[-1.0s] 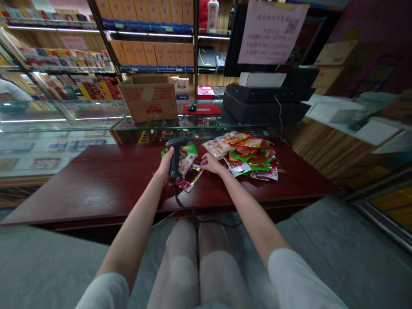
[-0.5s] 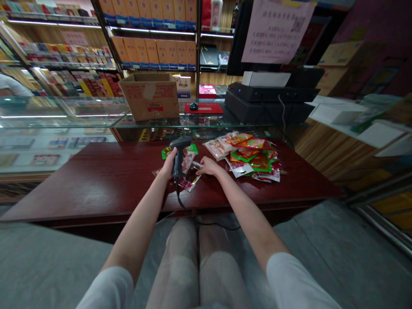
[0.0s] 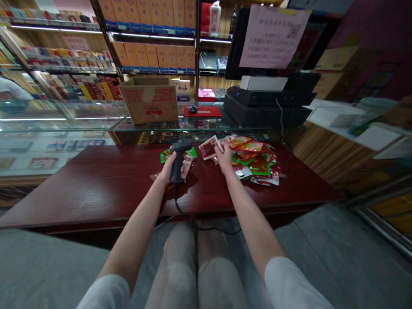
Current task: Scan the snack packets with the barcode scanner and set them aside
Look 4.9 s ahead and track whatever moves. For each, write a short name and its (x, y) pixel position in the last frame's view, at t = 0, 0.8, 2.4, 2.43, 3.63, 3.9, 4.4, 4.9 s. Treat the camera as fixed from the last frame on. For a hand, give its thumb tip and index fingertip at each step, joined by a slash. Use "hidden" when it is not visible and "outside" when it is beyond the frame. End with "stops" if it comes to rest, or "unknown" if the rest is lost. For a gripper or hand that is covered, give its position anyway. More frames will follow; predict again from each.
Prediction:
black handheld barcode scanner: (178, 156) (187, 160) (170, 158) (170, 158) (165, 157) (163, 166) (169, 158) (163, 154)
dark red and white snack packet: (210, 148) (204, 151) (248, 144) stops
small pale pink snack bar: (187, 167) hidden (191, 164) (194, 163) (218, 140) (215, 145) (208, 146) (208, 146)
red and clear snack packet: hidden hidden (178, 169) (178, 169) (178, 169) (178, 169) (185, 167) (190, 168)
left hand: (176, 150)/(185, 162) (187, 158)/(193, 165) (167, 149)/(181, 157) (167, 149)/(181, 157) (172, 152)/(174, 158) (168, 161)/(166, 164) (175, 152)/(179, 158) (166, 150)/(170, 155)
right hand: (215, 147)/(217, 147) (211, 153)/(210, 148) (189, 172)/(195, 169) (192, 171)/(197, 166) (219, 150)/(222, 144) (212, 147)/(218, 143) (191, 167)/(202, 156) (198, 165)/(202, 162)

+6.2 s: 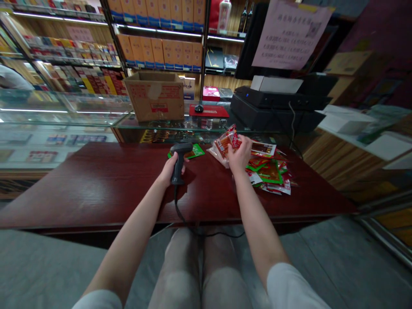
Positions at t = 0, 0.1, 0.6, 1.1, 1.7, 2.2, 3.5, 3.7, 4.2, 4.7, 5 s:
black handheld barcode scanner: (179, 158) (174, 156) (172, 155) (164, 153) (168, 154) (180, 157) (185, 158) (186, 159) (184, 158) (182, 158) (186, 158)
red and clear snack packet: (227, 142) (228, 140) (229, 148) (257, 179) stops
green-edged snack packet: (191, 152) (191, 152) (191, 152) (184, 152) (201, 154) (211, 164) (219, 148) (218, 148) (218, 150) (225, 155) (226, 154)
left hand: (178, 149)/(187, 161) (170, 147)/(181, 157) (167, 148)/(178, 156) (159, 144)/(171, 153) (165, 144)/(175, 155) (179, 151)/(187, 160) (183, 153)/(191, 164) (186, 155)/(192, 164) (182, 153)/(192, 163) (180, 153)/(190, 158) (187, 151)/(186, 155)
right hand: (232, 144)/(236, 134) (234, 138)/(238, 130) (226, 145)/(224, 146) (191, 160)/(193, 151) (209, 158)/(209, 152) (210, 166)/(214, 156) (221, 160)/(223, 144) (220, 160)/(223, 144) (220, 160)/(223, 144) (233, 156)/(231, 149) (219, 157)/(216, 155)

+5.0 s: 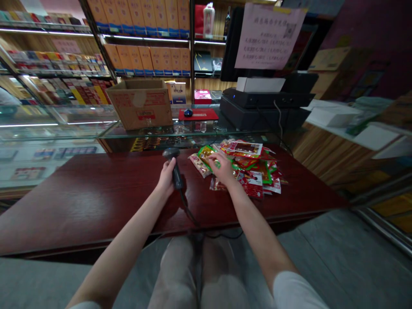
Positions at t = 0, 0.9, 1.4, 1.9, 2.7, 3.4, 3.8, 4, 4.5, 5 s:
black handheld barcode scanner: (174, 165) (268, 149) (278, 147) (273, 159) (257, 164) (263, 164) (280, 154) (274, 153) (212, 160) (210, 161)
dark red and white snack packet: (246, 149) (246, 149) (246, 149) (246, 149) (232, 150) stops
red and clear snack packet: (245, 182) (245, 182) (245, 182) (245, 182) (229, 195) (231, 202) (226, 194) (203, 166) (164, 150) (167, 150)
green-edged snack packet: (212, 158) (218, 159) (214, 159) (215, 161) (206, 165) (197, 168) stops
left hand: (175, 157)/(175, 162) (217, 158)/(210, 148) (224, 162)/(217, 152) (226, 164)/(219, 155) (215, 170)/(209, 161) (222, 212)/(221, 182) (224, 205)/(221, 186) (196, 157)/(210, 159) (152, 145)/(174, 146) (171, 149)/(168, 150)
right hand: (207, 161)/(205, 159) (262, 145)/(261, 141) (276, 143)/(275, 145) (268, 151)/(265, 154) (253, 159)/(250, 162) (260, 159)/(255, 160) (276, 153)/(271, 150) (270, 152)/(265, 151) (207, 153)/(202, 155) (209, 160)/(203, 163)

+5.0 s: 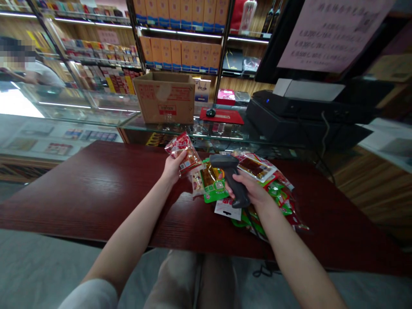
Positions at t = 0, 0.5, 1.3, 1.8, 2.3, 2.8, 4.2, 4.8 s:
black handheld barcode scanner: (232, 175) (229, 178) (235, 178) (240, 177) (248, 175) (251, 175) (234, 180) (264, 175)
red and clear snack packet: (184, 154) (183, 151) (171, 163) (140, 175) (148, 174) (148, 174) (148, 174) hidden
green-edged snack packet: (213, 179) (213, 179) (213, 179) (213, 179) (213, 179) (213, 180) (189, 156) (152, 172)
left hand: (188, 151)/(184, 152) (185, 152)/(180, 150) (168, 161)/(165, 158) (162, 184)/(157, 179) (198, 177)/(201, 168) (207, 173)/(214, 163) (191, 162)/(188, 151) (158, 176)/(160, 166)
right hand: (231, 175)/(223, 175) (224, 180)/(219, 178) (230, 180)/(225, 176) (235, 179)/(231, 176) (245, 175)/(238, 173) (248, 171)/(238, 171) (229, 183)/(227, 178) (263, 172)/(250, 169)

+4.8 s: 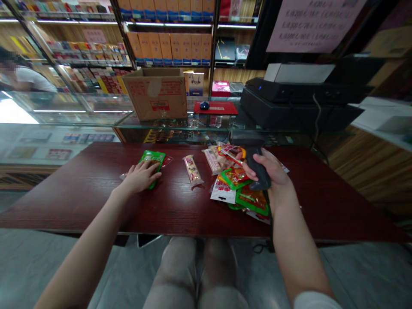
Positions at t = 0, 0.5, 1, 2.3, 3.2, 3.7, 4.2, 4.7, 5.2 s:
black handheld barcode scanner: (254, 159) (281, 150) (280, 154) (229, 174) (226, 177) (272, 170) (286, 176) (282, 180) (248, 181)
dark red and white snack packet: (251, 154) (251, 154) (244, 153) (168, 154) (157, 163) (153, 167) (145, 168) stops
green-edged snack packet: (150, 167) (139, 172) stops
red-edged orange snack packet: hidden hidden hidden (246, 162) (246, 162) (246, 162) (250, 162) (224, 148) (190, 153)
left hand: (156, 171)/(157, 161) (205, 155)/(204, 150) (234, 158)/(226, 151) (176, 149)/(179, 143) unknown
right hand: (252, 156)/(241, 155) (277, 149)/(272, 148) (275, 153)/(271, 153) (227, 175)/(219, 171) (221, 178)/(219, 178) (265, 171)/(261, 169) (287, 174)/(273, 171) (280, 179)/(271, 177) (243, 182)/(242, 181)

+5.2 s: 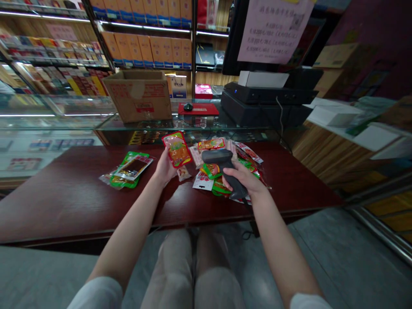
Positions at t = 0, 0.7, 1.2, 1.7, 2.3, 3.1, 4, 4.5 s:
black handheld barcode scanner: (227, 169) (220, 174) (217, 176) (229, 169) (246, 145) (245, 149) (230, 156) (225, 156)
red-edged orange snack packet: (176, 149) (157, 155) (167, 156) (161, 159) (135, 170) (143, 175) stops
small orange snack packet: (211, 144) (211, 144) (211, 144) (211, 144) (211, 144) (198, 138) (171, 144) (161, 148)
left hand: (173, 146)/(180, 147) (169, 150)/(173, 146) (169, 154)/(175, 148) (160, 143)/(168, 151) (170, 161)/(165, 154) (198, 142)/(198, 139) (169, 142)/(173, 143) (153, 140)/(171, 140)
right hand: (222, 170)/(223, 170) (217, 173)/(215, 176) (213, 178)/(211, 179) (226, 170)/(225, 171) (241, 145)/(238, 146) (241, 150)/(237, 150) (226, 158)/(223, 155) (221, 161)/(220, 158)

